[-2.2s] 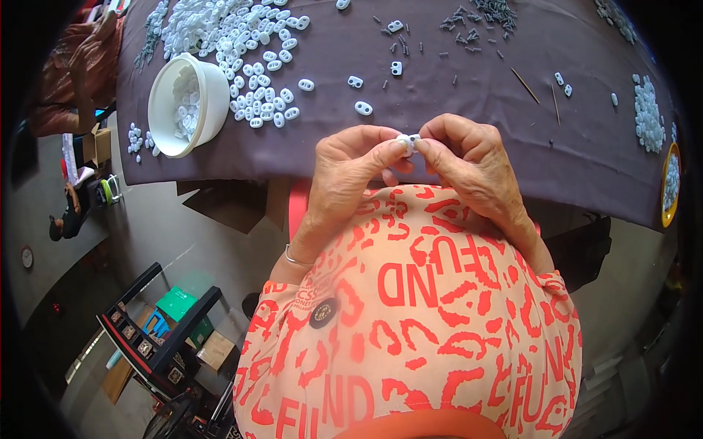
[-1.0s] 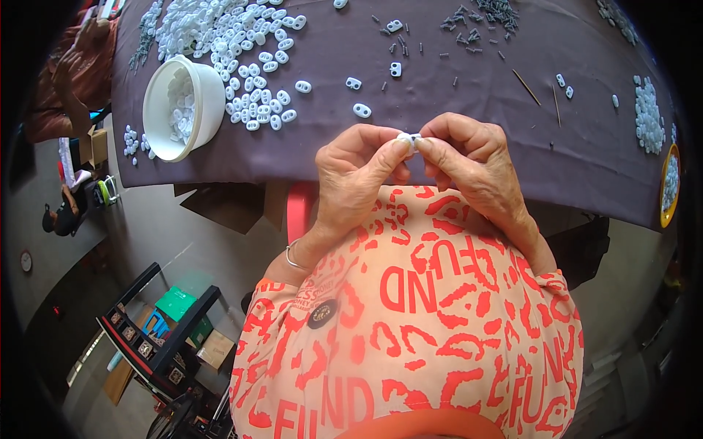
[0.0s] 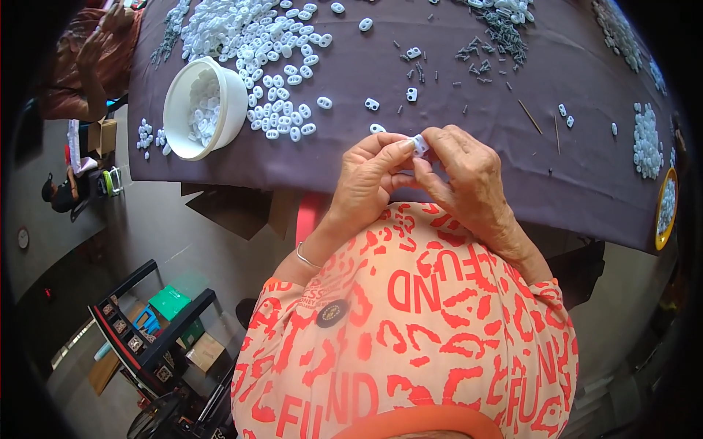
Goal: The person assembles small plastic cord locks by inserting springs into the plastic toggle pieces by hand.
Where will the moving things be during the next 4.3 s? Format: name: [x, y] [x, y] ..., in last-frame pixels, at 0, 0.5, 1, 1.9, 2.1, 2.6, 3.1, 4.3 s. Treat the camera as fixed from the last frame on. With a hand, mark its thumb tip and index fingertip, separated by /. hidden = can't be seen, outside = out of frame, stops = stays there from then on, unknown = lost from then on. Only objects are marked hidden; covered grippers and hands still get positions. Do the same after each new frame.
white oval cord lock housing: [418, 145] [423, 159] [419, 170] [412, 160] [414, 159] [413, 160] [408, 154] hidden
left hand: [401, 140]/[411, 140] [408, 153]/[418, 158] [406, 168]/[413, 167] [400, 156]/[406, 157] [403, 157]/[409, 157] [403, 157]/[407, 157] [399, 153]/[405, 154] [196, 104]/[184, 99]
right hand: [425, 158]/[429, 139] [428, 169]/[436, 162] [421, 177]/[430, 176] [413, 168]/[419, 161] [420, 166]/[423, 150] [414, 168]/[421, 164] [407, 167]/[415, 162] [434, 114]/[435, 97]

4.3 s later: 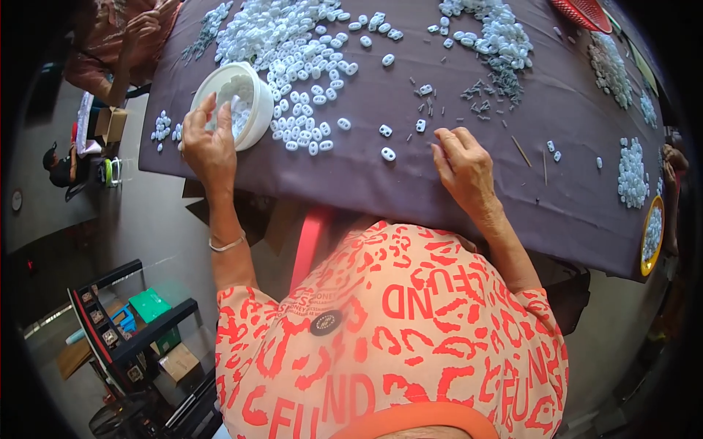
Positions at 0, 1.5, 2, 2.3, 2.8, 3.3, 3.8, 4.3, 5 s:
white cord lock plunger: [421, 125] hidden hidden hidden hidden [462, 171] [464, 180] [467, 180] [448, 169]
small metal spring: [409, 137] [409, 137] [409, 137] [409, 137] [409, 137] [409, 137] [410, 139] [420, 150] [439, 173]
left hand: [229, 105]/[218, 97] [394, 162]/[396, 156] [405, 160]/[407, 153] [394, 155]/[393, 145] [358, 160]/[355, 149] [369, 160]/[366, 150] [403, 144]/[398, 137] [405, 140]/[405, 132] [428, 174]/[421, 160]
right hand: [437, 147]/[439, 133] [407, 140]/[413, 136] [425, 156]/[423, 147] [441, 156]/[440, 149] [446, 162]/[444, 156] [469, 172]/[470, 167] [469, 183]/[472, 179] [471, 182]/[474, 179] [453, 175]/[447, 170]

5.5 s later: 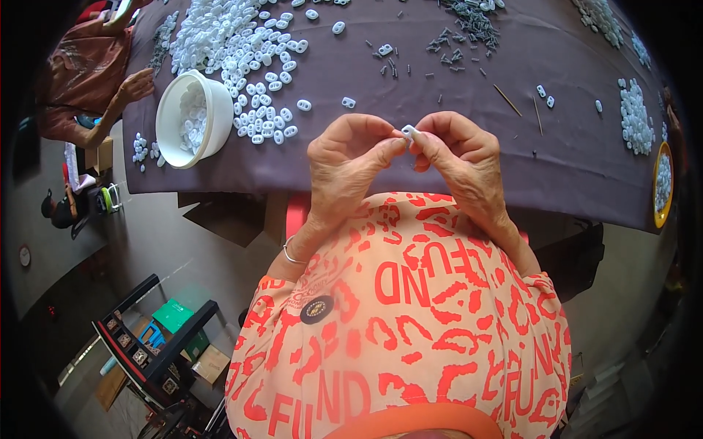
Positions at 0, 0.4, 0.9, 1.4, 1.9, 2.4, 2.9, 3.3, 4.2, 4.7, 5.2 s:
white cord lock plunger: [410, 132] [407, 136] [405, 130] [404, 133] [403, 134] [404, 133] [402, 133] [408, 139] [416, 127] [410, 121] [407, 113]
left hand: [397, 142]/[388, 128] [397, 142]/[388, 133] [386, 128]/[386, 121] [394, 138]/[395, 143] [395, 141]/[394, 143] [392, 141]/[392, 144] [392, 140]/[396, 144] [401, 145]/[399, 149] [310, 105]/[301, 99] [336, 115]/[330, 108] [336, 111]/[331, 104]
right hand: [419, 135]/[414, 133] [416, 138]/[413, 137] [413, 132]/[406, 135] [412, 135]/[408, 137] [409, 138]/[405, 140] [411, 137]/[407, 138] [407, 137]/[405, 140] [411, 142]/[410, 146] [419, 132]/[418, 137] [413, 126]/[409, 130] [411, 113]/[407, 117]

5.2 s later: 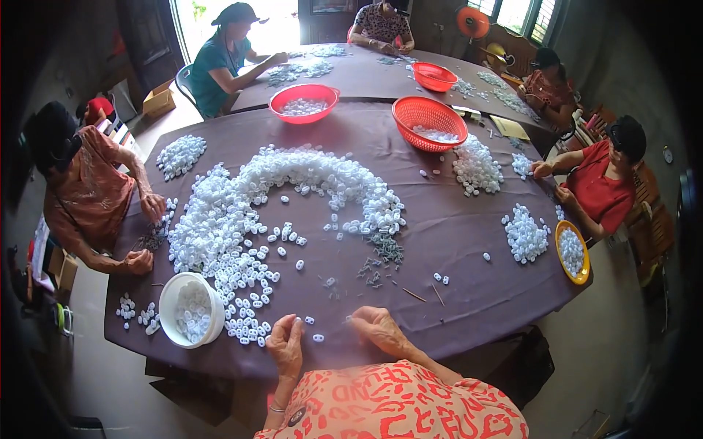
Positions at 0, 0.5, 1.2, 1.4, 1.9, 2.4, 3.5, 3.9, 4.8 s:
white cord lock plunger: [348, 319] [349, 316] [351, 315] [351, 311] [351, 315] [357, 308] [353, 315] [343, 318] [341, 325]
white oval cord lock housing: hidden hidden hidden hidden hidden [287, 307] [323, 323] [331, 323] [335, 329]
left hand: [299, 321]/[295, 316] [300, 320]/[295, 318] [299, 319]/[296, 315] [299, 315]/[296, 310] [298, 316]/[295, 314] [284, 309]/[284, 306] [313, 323]/[320, 318] [322, 322]/[327, 319] [329, 329]/[331, 326]

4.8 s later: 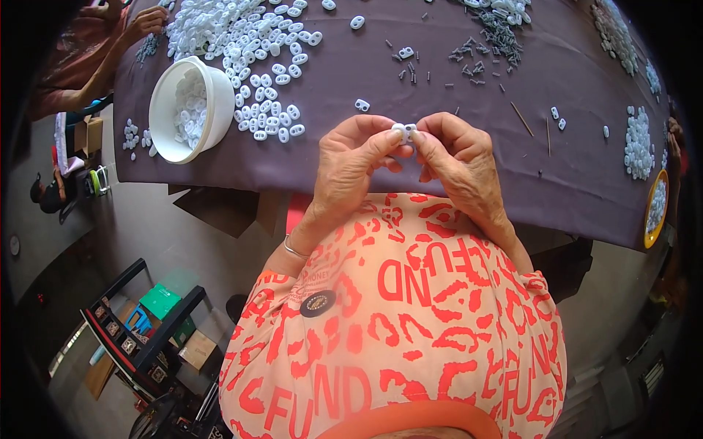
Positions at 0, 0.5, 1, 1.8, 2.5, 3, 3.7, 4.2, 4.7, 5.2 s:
white oval cord lock housing: [400, 133] [398, 136] [398, 138] [402, 132] [406, 139] [406, 149] [403, 150] [401, 147] [397, 150] [396, 153]
left hand: [391, 131]/[394, 126] [392, 137]/[393, 131] [393, 140]/[395, 136] [396, 134]/[397, 130] [388, 134]/[394, 135] [394, 150]/[401, 153] [393, 151]/[402, 148] [391, 148]/[400, 146] [387, 151]/[396, 150] unknown
right hand: [417, 133]/[414, 138] [415, 138]/[412, 143] [414, 141]/[411, 146] [415, 132]/[412, 139] [406, 154]/[416, 135] [408, 161]/[420, 157] [405, 161]/[413, 156] [402, 159]/[410, 154] [399, 162]/[407, 157] [397, 165]/[403, 158]

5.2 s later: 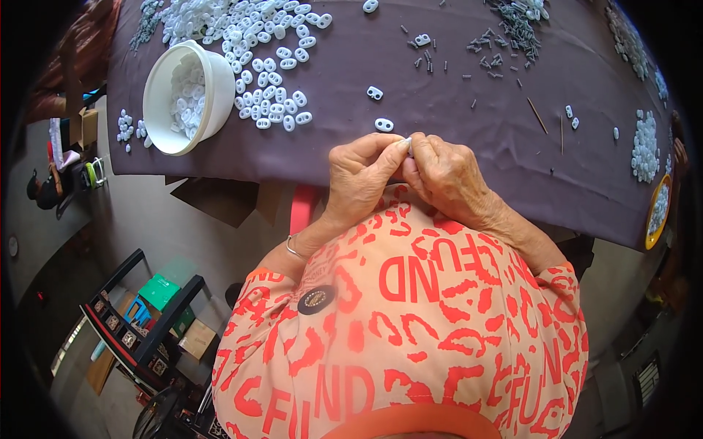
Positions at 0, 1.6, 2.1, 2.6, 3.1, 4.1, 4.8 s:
white oval cord lock housing: [409, 145] [394, 133] hidden hidden hidden hidden hidden
white cord lock plunger: [375, 92] [375, 92] [375, 92] [391, 99] [462, 115] hidden [468, 108]
white oval cord lock housing: [383, 124] [383, 124] [383, 124] [383, 124] [396, 122] [422, 114] [422, 114]
right hand: [410, 157]/[416, 151] [425, 149]/[428, 111] [415, 121]/[413, 106] [398, 99]/[404, 91] [459, 118]/[462, 117] unknown

